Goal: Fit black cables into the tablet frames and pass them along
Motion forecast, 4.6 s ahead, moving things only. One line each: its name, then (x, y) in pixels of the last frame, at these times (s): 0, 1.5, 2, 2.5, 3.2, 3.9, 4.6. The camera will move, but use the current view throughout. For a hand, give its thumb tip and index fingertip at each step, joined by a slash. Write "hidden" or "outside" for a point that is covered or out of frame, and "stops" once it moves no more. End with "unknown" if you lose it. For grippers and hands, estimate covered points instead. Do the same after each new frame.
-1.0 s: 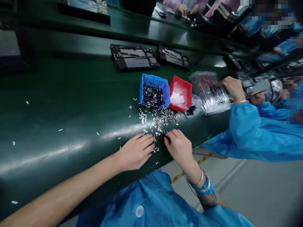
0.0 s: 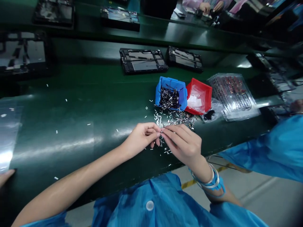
black tablet frame with silver panels: (143, 61) (143, 61) (125, 57) (129, 88) (135, 138) stops
thin black cable: (161, 130) (162, 125) (173, 112) (179, 109) (119, 137) (117, 138) (119, 135)
left hand: (162, 134)/(161, 135) (161, 131)/(159, 132) (112, 54)/(105, 48) unknown
right hand: (165, 133)/(161, 132) (173, 118)/(169, 113) (175, 114)/(171, 112) (178, 114)/(177, 107) (118, 140)/(119, 132) (117, 138)/(119, 136) (121, 133)/(123, 132)

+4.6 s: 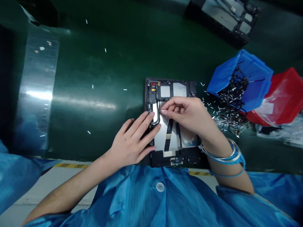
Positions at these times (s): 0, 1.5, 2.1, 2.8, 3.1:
left hand: (156, 144)/(159, 126) (158, 148)/(160, 124) (159, 148)/(160, 124) (162, 128)/(164, 111) (148, 149)/(148, 128)
right hand: (160, 112)/(162, 112) (159, 103)/(161, 103) (157, 103)/(160, 104) (183, 108)/(179, 104) (195, 136)/(196, 131)

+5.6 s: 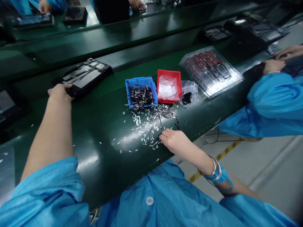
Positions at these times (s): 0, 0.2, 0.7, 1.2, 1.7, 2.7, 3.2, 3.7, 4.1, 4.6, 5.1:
black tablet frame with silver panels: hidden (86, 76) (105, 139) (118, 143) stops
thin black cable: (160, 124) (161, 124) (156, 131) (122, 149) (125, 143) (118, 144) (120, 137) (114, 142) (100, 147) (103, 145) (105, 143)
right hand: (163, 138)/(164, 143) (164, 138)/(164, 143) (156, 132)/(156, 135) (124, 150)/(131, 152) (125, 144)/(121, 146) (121, 147)/(116, 148) (166, 98)/(163, 93) (112, 140)/(107, 144) (87, 151)/(100, 148) (92, 147)/(102, 146) (103, 141)/(104, 140)

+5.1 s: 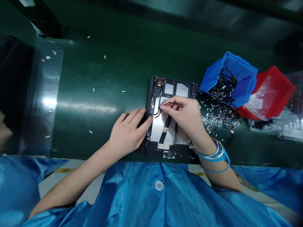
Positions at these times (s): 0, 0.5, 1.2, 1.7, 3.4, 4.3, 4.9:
thin black cable: hidden hidden hidden hidden (207, 127) (220, 130) (221, 130)
left hand: (146, 127)/(151, 118) (155, 135)/(156, 116) (155, 134)/(159, 115) (155, 136)/(160, 116) (176, 67)/(189, 50) (220, 134)/(214, 136) (209, 153)/(217, 144)
right hand: (161, 106)/(162, 107) (161, 106)/(161, 106) (166, 106)/(164, 103) (169, 106)/(164, 98) (220, 131)/(214, 130) (229, 139)/(220, 141) (243, 153)/(237, 151)

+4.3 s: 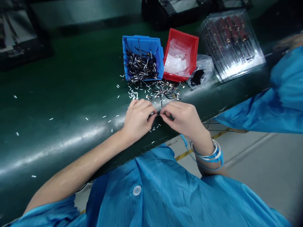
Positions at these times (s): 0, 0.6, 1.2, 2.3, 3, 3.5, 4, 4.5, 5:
left hand: (155, 111)/(154, 115) (159, 132)/(162, 119) (161, 137)/(164, 125) (161, 138)/(163, 126) (161, 140)/(164, 126) (160, 139)/(164, 127) stops
right hand: (162, 111)/(161, 116) (187, 115)/(184, 115) (185, 115)/(182, 113) (182, 116)/(180, 117) (166, 125)/(163, 120) (180, 119)/(175, 116) (181, 114)/(179, 117) (166, 117)/(163, 119) (167, 120)/(162, 117)

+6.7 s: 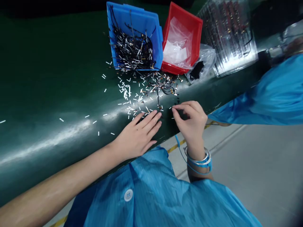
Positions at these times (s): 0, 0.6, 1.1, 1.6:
right hand: (173, 107)/(170, 109) (163, 108)/(159, 109) (166, 111)/(158, 107) (165, 112)/(159, 109)

